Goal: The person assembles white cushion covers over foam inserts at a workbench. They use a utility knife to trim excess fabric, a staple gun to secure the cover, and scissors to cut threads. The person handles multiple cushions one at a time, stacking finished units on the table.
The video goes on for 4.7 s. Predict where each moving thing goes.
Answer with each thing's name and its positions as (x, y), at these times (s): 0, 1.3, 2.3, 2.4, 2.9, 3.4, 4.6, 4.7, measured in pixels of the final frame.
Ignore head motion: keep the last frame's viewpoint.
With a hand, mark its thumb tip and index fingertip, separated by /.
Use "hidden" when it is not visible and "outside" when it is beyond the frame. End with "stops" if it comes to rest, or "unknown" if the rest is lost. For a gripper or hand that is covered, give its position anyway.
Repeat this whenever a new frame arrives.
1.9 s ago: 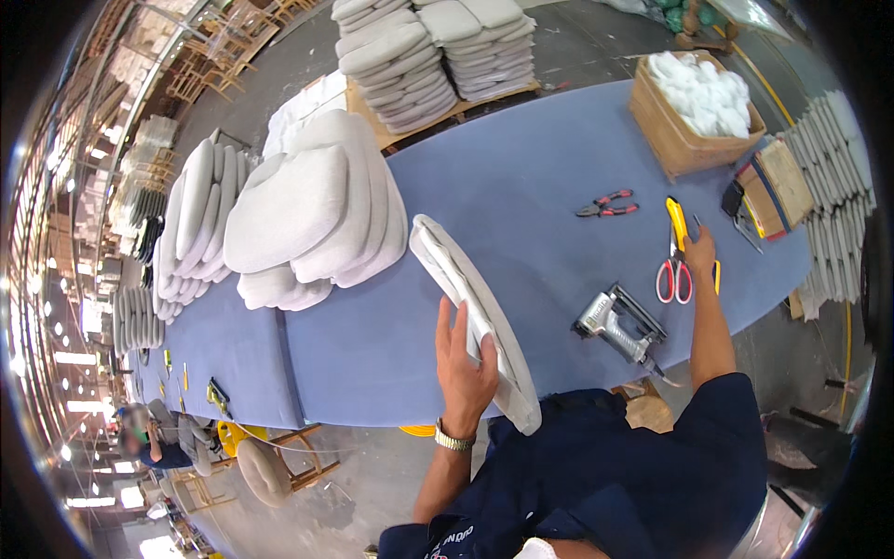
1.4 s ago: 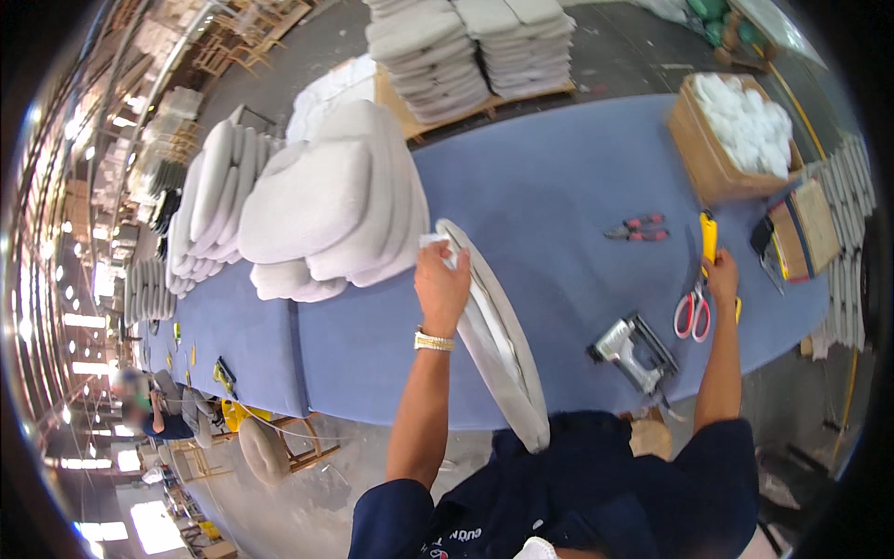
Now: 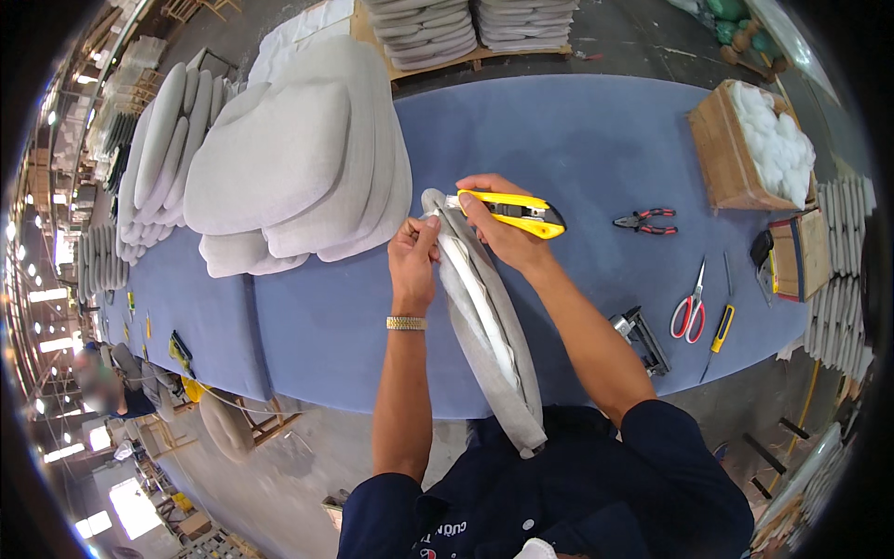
light grey upholstered cushion: (486, 321) (483, 325) (497, 336) (496, 339) (474, 306) (484, 314) (496, 342) (498, 343)
yellow utility knife: (514, 212) (520, 269) (591, 401) (592, 418) (597, 422) (599, 417) (590, 466) (590, 466)
white fabric strip: hidden (421, 214) (496, 297) (498, 305) (513, 310) (534, 336) (539, 391) (541, 392)
left hand: (433, 217)/(432, 234) (429, 218)/(425, 235) (451, 207)/(441, 232) (441, 197)/(434, 221) (521, 338)/(496, 327) (528, 350)/(513, 355) (524, 397)/(519, 403) (524, 398)/(519, 403)
right hand: (462, 197)/(459, 186) (471, 247)/(472, 236) (537, 367)/(537, 355) (542, 385)/(539, 372) (545, 397)/(546, 382) (548, 391)/(550, 377) (545, 439)/(549, 428) (545, 438)/(549, 427)

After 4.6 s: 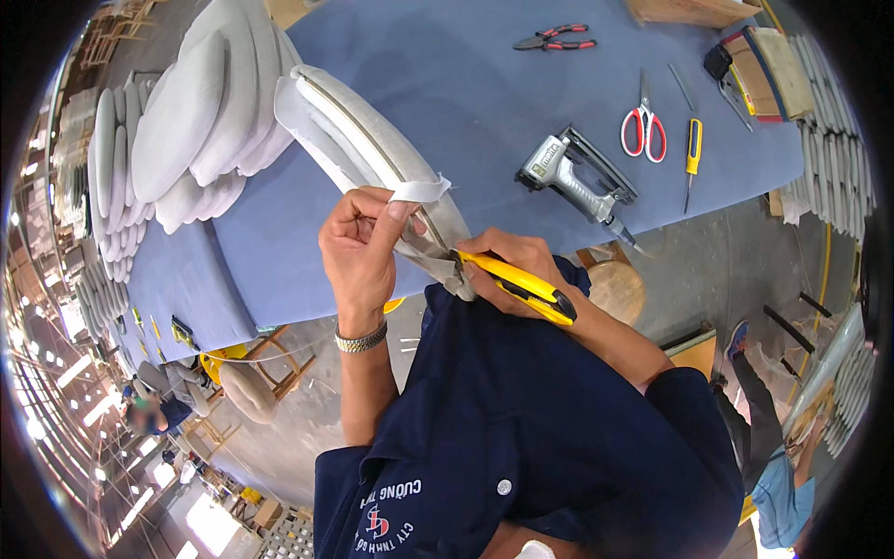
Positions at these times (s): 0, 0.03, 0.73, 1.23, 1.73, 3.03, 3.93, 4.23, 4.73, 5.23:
light grey upholstered cushion: (374, 165) (376, 165) (373, 143) (374, 212) (374, 212) (374, 212) (374, 212) (374, 212) (374, 212) (378, 199)
yellow utility knife: (517, 286) (518, 287) (537, 266) (605, 116) stops
white fabric strip: (413, 193) (416, 193) (442, 156) (448, 164) (465, 180) (372, 306) (420, 297) (369, 299) hidden hidden
left hand: (395, 202)/(394, 211) (395, 202)/(393, 211) (430, 167)/(423, 176) (446, 162)/(441, 175) (438, 179)/(433, 170) (373, 318)/(372, 300) (361, 425)/(354, 420) (377, 418)/(370, 409) (362, 384)/(352, 371) (437, 292)/(405, 261)
right hand: (469, 269)/(465, 251) (469, 268)/(465, 251) (480, 259)/(480, 241) (632, 119)/(642, 117) (459, 129)/(461, 144) (389, 313)/(360, 299) (429, 303)/(431, 300) (379, 303)/(370, 284) (489, 285)/(490, 280) (475, 209)/(483, 208)

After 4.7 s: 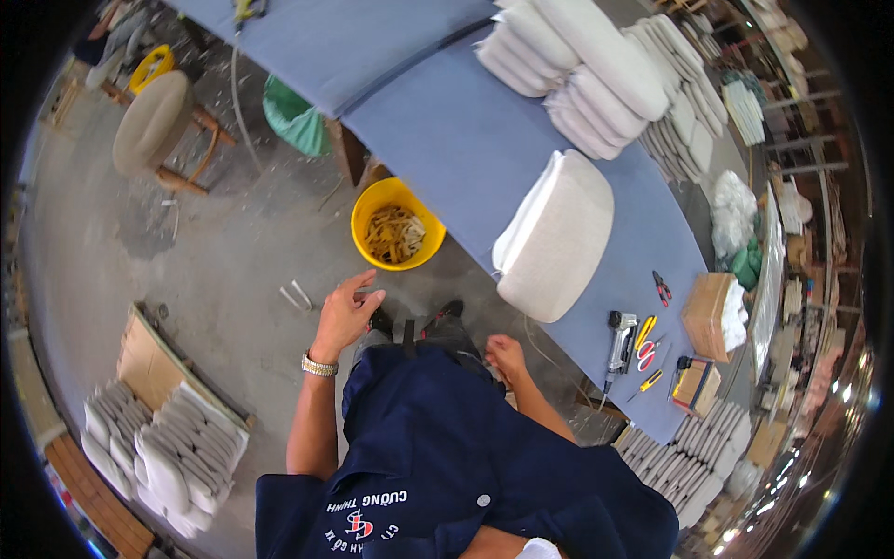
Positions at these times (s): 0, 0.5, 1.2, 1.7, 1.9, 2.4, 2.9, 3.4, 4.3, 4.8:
light grey upholstered cushion: (556, 235) (559, 233) (549, 251) (513, 250) (497, 228) outside (420, 47) stops
silver pneumatic staple gun: (620, 344) (620, 344) (620, 344) (620, 344) (620, 344) (620, 344) (620, 344) (620, 344) (620, 342) (636, 328)
air hose with black coupler: (602, 402) (602, 402) (602, 402) (602, 402) (602, 402) (602, 402) (602, 402) (602, 402) (574, 381) (550, 406)
left hand: (383, 295)/(373, 272) (514, 312)/(532, 275) (475, 275)/(451, 252) (416, 275)/(397, 270) (390, 258)/(378, 256) (272, 62)/(284, 74) (425, 204)/(427, 206) (449, 216)/(443, 211) (579, 339)/(600, 340) (631, 326)/(634, 332)
right hand: (488, 341)/(486, 338) (559, 299)/(548, 302) (583, 258)/(575, 259) (522, 259)/(506, 257) (506, 243)/(503, 233) (426, 202)/(436, 179) (427, 398)/(423, 399) (451, 406)/(443, 403) (569, 359)/(572, 352) (549, 393)/(536, 398)

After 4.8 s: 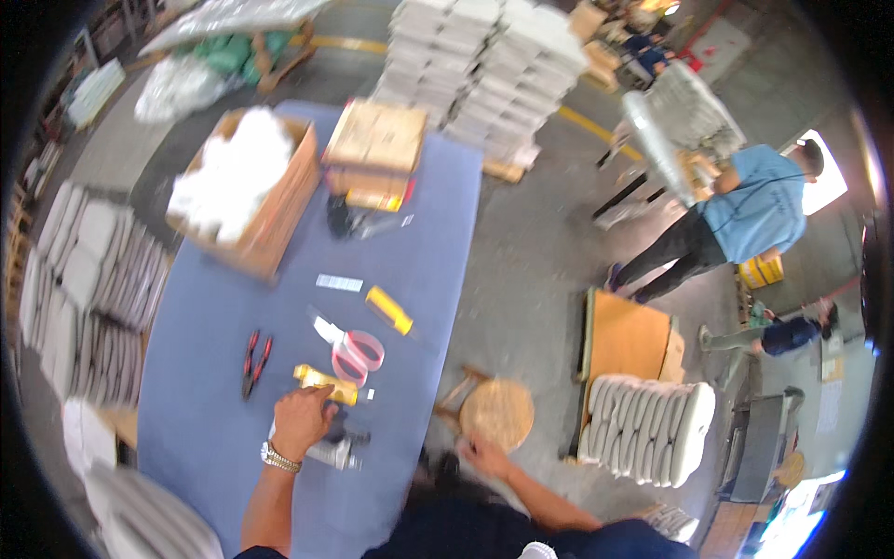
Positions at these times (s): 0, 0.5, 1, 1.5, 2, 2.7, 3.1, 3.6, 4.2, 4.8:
air hose with black coupler: (468, 447) (512, 472) (534, 421) (539, 497) (594, 518) (527, 524) (500, 515) (527, 554) (499, 534) (494, 533)
grey air blow gun: (380, 225) (395, 220) (454, 399) (504, 498) (581, 520) outside outside outside (594, 548) (587, 551)
left hand: (326, 408)/(328, 386) (386, 231)/(392, 214) (446, 399)/(460, 380) (502, 504)/(497, 490) (573, 519)/(575, 496) outside/(503, 549) (502, 557)/(498, 547) outside outside outside
right hand: (453, 449)/(462, 445) (503, 473)/(501, 467) (515, 426)/(523, 402) (516, 504)/(520, 481) (580, 522)/(573, 520) outside outside/(540, 553) outside (585, 552)/(584, 546) (585, 553)/(578, 546)

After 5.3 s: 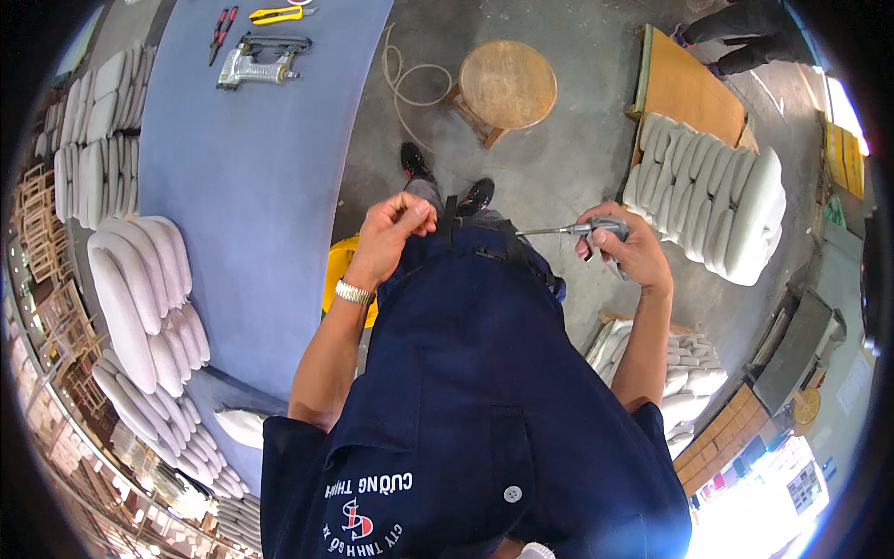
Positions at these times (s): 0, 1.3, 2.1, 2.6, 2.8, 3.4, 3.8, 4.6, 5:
air hose with black coupler: (411, 133) (417, 139) (417, 135) (413, 138) (462, 143) (582, 134) (438, 110) hidden hidden
grey air blow gun: (594, 229) (606, 229) (605, 224) (645, 257) (569, 211) (542, 249) (537, 247) (484, 160) (500, 174)
left hand: (430, 213)/(432, 221) (463, 269)/(460, 264) (478, 286)/(504, 207) (403, 204)/(402, 178) (428, 222)/(422, 208) (397, 164)/(388, 150) (360, 127)/(354, 118) (356, 92)/(351, 74) (359, 89)/(352, 71)
right hand: (591, 231)/(583, 224) (604, 232)/(594, 221) (603, 229)/(592, 216) (617, 246)/(600, 223) (564, 224)/(564, 213) (514, 258)/(518, 237) (510, 256)/(518, 240) (460, 176)/(481, 175) (477, 170)/(499, 164)

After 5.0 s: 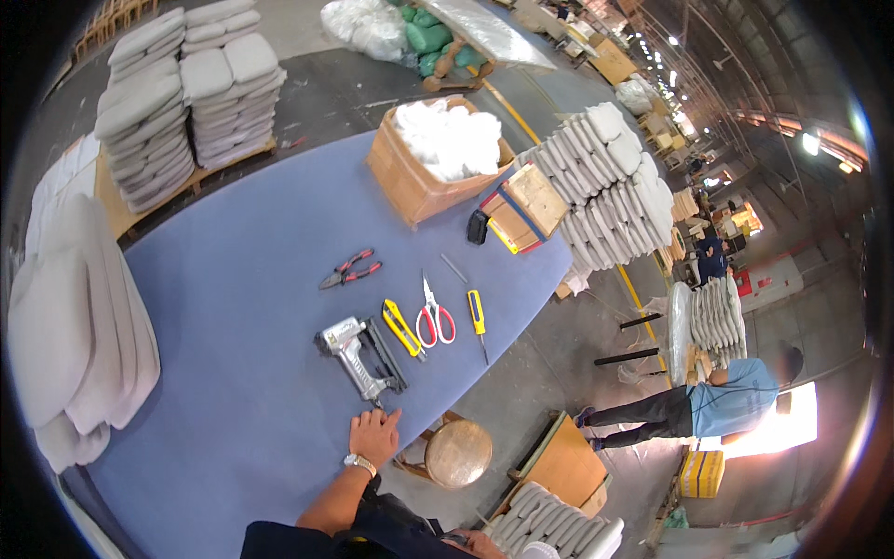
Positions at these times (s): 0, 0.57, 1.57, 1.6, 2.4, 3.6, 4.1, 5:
air hose with black coupler: hidden hidden (419, 473) (412, 468) (384, 452) (344, 417) (359, 452) (361, 442)
grey air blow gun: (458, 539) outside (442, 537) (436, 532) (366, 483) hidden hidden (383, 470)
left hand: (393, 428)/(398, 410) (387, 418)/(393, 403) (358, 479)/(352, 453) (346, 460)/(339, 430) (354, 462)/(344, 428) (358, 475)/(335, 435) (347, 474)/(336, 434) (348, 473)/(332, 432)
right hand: (449, 535)/(455, 529) outside/(473, 558) (436, 539)/(439, 535) (431, 532)/(434, 528) (361, 482)/(365, 480) (368, 448)/(367, 445) (399, 488)/(403, 486) (380, 473)/(383, 466)

